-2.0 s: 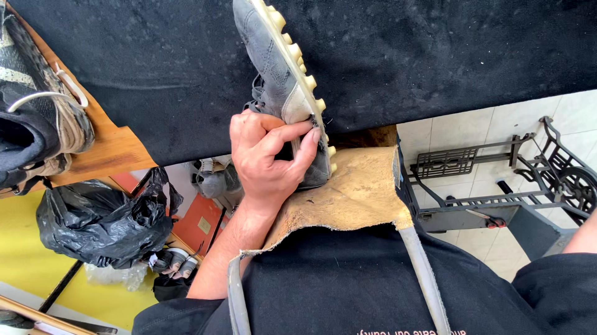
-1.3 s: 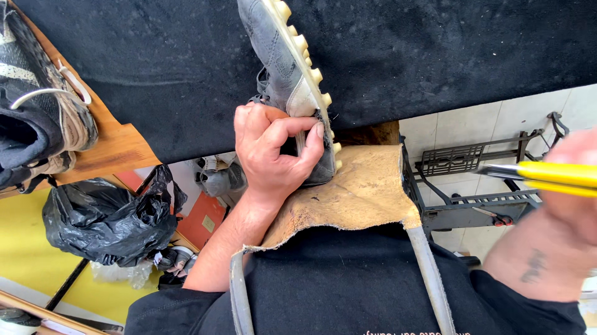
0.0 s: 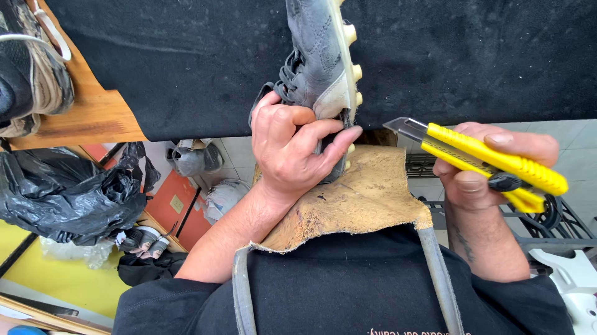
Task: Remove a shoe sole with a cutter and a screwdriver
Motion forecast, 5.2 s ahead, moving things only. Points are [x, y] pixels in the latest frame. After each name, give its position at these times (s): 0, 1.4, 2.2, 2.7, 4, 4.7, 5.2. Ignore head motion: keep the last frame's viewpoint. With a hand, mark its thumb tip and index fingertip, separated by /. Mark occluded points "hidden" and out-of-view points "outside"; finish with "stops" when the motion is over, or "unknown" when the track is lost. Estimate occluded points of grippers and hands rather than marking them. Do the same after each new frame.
black soccer cleat with cream sole: [322, 74] [317, 77] [318, 76] [317, 74] [321, 72] [325, 75] [343, 53]
yellow utility cutter: [485, 160] [410, 172] [394, 172] [395, 169] [400, 168] [399, 172] [405, 171]
left hand: [359, 127]/[338, 126] [330, 125]/[325, 127] [329, 125]/[323, 128] [325, 122]/[322, 126] [323, 124]/[321, 128] [348, 98]/[284, 14] [359, 83]/[389, 62]
right hand: [470, 174]/[499, 141] [390, 179]/[411, 163] [355, 159]/[358, 127] [360, 149]/[360, 128] [364, 148]/[364, 127] [370, 150]/[375, 131] [371, 149]/[373, 130]

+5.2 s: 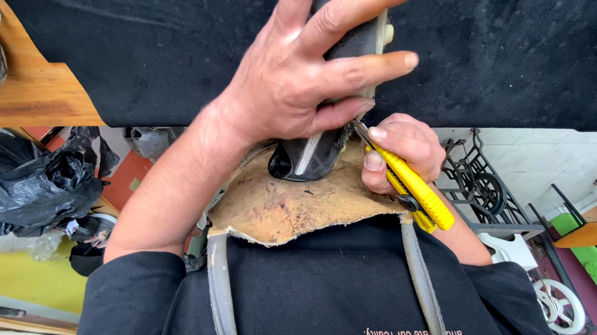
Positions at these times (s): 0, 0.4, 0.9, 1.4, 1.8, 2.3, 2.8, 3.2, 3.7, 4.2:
black soccer cleat with cream sole: [354, 47] [358, 43] [359, 37] [345, 89] [354, 93] [349, 96] [336, 84] [336, 90] [319, 85] [321, 88]
yellow utility cutter: [407, 180] [410, 180] [416, 210] [428, 199] [405, 193] [432, 206] [416, 150] [445, 195] [438, 177] [421, 171]
left hand: [369, 83]/[406, 63] [375, 87]/[393, 70] [378, 82]/[395, 66] [344, 115]/[390, 28] [363, 102]/[391, 43] [363, 108]/[386, 49] [368, 162]/[340, 130] [353, 132]/[342, 142] [326, 128]/[324, 129] [329, 133]/[324, 128]
right hand: [373, 154]/[376, 133] [372, 150]/[374, 131] [381, 187]/[385, 166] [397, 174]/[405, 151] [372, 160]/[379, 137] [395, 176]/[401, 151] [388, 105]/[408, 82] [408, 176]/[422, 128] [397, 158]/[407, 145] [380, 156]/[382, 140]

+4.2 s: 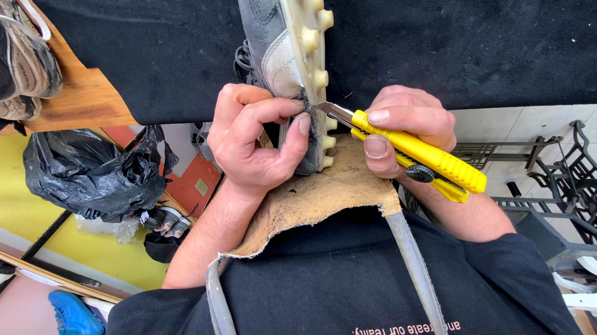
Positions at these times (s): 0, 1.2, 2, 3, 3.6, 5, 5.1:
black soccer cleat with cream sole: [287, 61] [284, 55] [322, 47] [230, 34] [242, 36] [186, 33] [191, 25]
yellow utility cutter: [412, 152] [406, 144] outside outside stops
screwdriver with red and black handle: hidden hidden hidden outside [358, 120] [281, 142] [273, 139]
left hand: [303, 111]/[296, 106] [301, 111]/[296, 101] [331, 103]/[329, 102] [250, 111]/[238, 98] [261, 97]/[242, 70] [209, 118]/[218, 98] [213, 116]/[223, 98]
right hand: [369, 138]/[372, 118] [365, 135]/[368, 114] [495, 31]/outside outside [373, 130]/[354, 117] [304, 165]/[264, 125] [296, 168]/[259, 125]

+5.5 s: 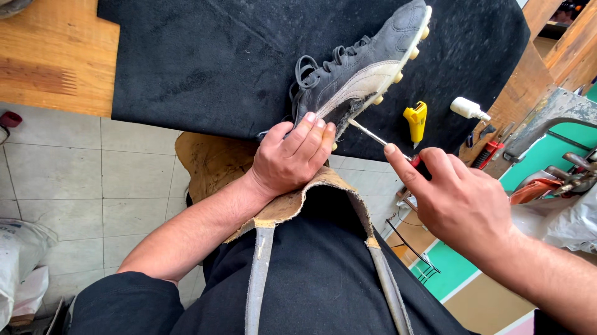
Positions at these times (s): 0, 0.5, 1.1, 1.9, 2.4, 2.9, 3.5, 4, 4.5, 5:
black soccer cleat with cream sole: [359, 76] [369, 84] [390, 95] [391, 105] [395, 113] [401, 121] [399, 112] [402, 113] [411, 104] [411, 103]
screwdriver with red and black handle: [408, 158] [435, 149] [390, 137] [383, 179] [394, 180] [397, 177] [401, 186] [397, 185] [394, 200] [392, 184]
left hand: [328, 141]/[335, 132] [331, 142]/[340, 132] [392, 137]/[409, 78] [388, 126]/[389, 75] [391, 132]/[391, 90] [426, 107]/[413, 87] [404, 127]/[400, 88] [405, 129]/[402, 87] [423, 120]/[406, 83] [415, 127]/[431, 74]
right hand: [425, 180]/[388, 150] [422, 164]/[434, 141] [374, 142]/[371, 135] [386, 191]/[383, 170] [397, 190]/[395, 171] [401, 193]/[400, 170] [410, 207]/[398, 174] [405, 208]/[394, 172] [399, 219]/[393, 191] [394, 197]/[394, 174]

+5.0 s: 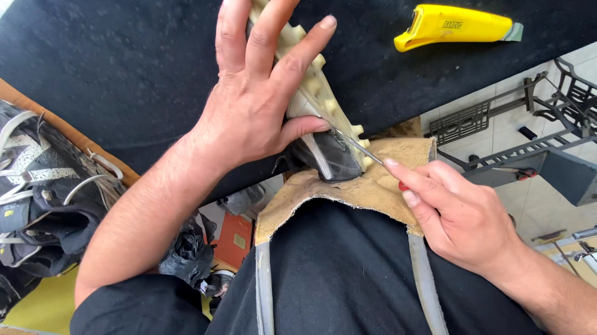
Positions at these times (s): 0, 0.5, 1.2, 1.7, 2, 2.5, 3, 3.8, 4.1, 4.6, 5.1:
black soccer cleat with cream sole: [306, 107] [305, 104] [312, 89] [320, 83] [331, 79] [333, 84] [331, 77] [318, 85] [318, 70] [322, 71] [317, 69]
screwdriver with red and black handle: [396, 177] [396, 174] [412, 171] [428, 170] [422, 153] [418, 158] [418, 147] [423, 151] [443, 141] [433, 143] [431, 143]
left hand: [339, 125]/[325, 26] [336, 123]/[328, 36] [327, 100]/[312, 58] [336, 92]/[310, 52] [351, 93]/[318, 46] [358, 95]/[323, 47] [356, 90]/[321, 44] [342, 93]/[313, 53] [344, 80]/[309, 42] stops
right hand: [410, 192]/[392, 164] [415, 198]/[390, 164] [424, 206]/[391, 161] [450, 194]/[414, 166] [447, 177]/[415, 144] [431, 172]/[408, 141] [446, 177]/[410, 138] [471, 183]/[405, 143] [470, 165]/[432, 126] [455, 170]/[417, 129] [454, 173]/[416, 127]

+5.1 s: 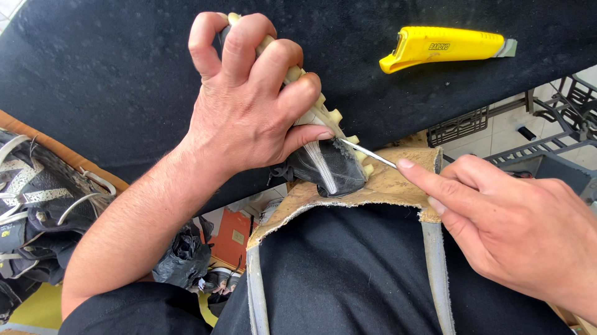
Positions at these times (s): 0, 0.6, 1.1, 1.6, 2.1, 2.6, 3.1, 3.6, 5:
black soccer cleat with cream sole: [308, 117] [311, 121] [329, 109] [332, 108] [325, 107] [319, 110] [297, 122] [296, 130] [243, 255]
screwdriver with red and black handle: [420, 177] [422, 172] [418, 175] [425, 168] [418, 170] [433, 173] [448, 35] outside outside
left hand: [332, 135]/[302, 85] [334, 137]/[305, 84] [358, 126]/[316, 75] [359, 124]/[316, 73] [357, 124]/[316, 72] [349, 129]/[315, 76] [335, 150]/[321, 149] [332, 156]/[323, 149] [270, 268]/[266, 271]
right hand: [442, 205]/[406, 159] [447, 209]/[396, 164] [455, 198]/[399, 167] [452, 192]/[412, 151] [440, 203]/[404, 156] [451, 192]/[418, 154] [461, 39]/[441, 0] [350, 163]/[335, 132] [293, 276]/[278, 255]

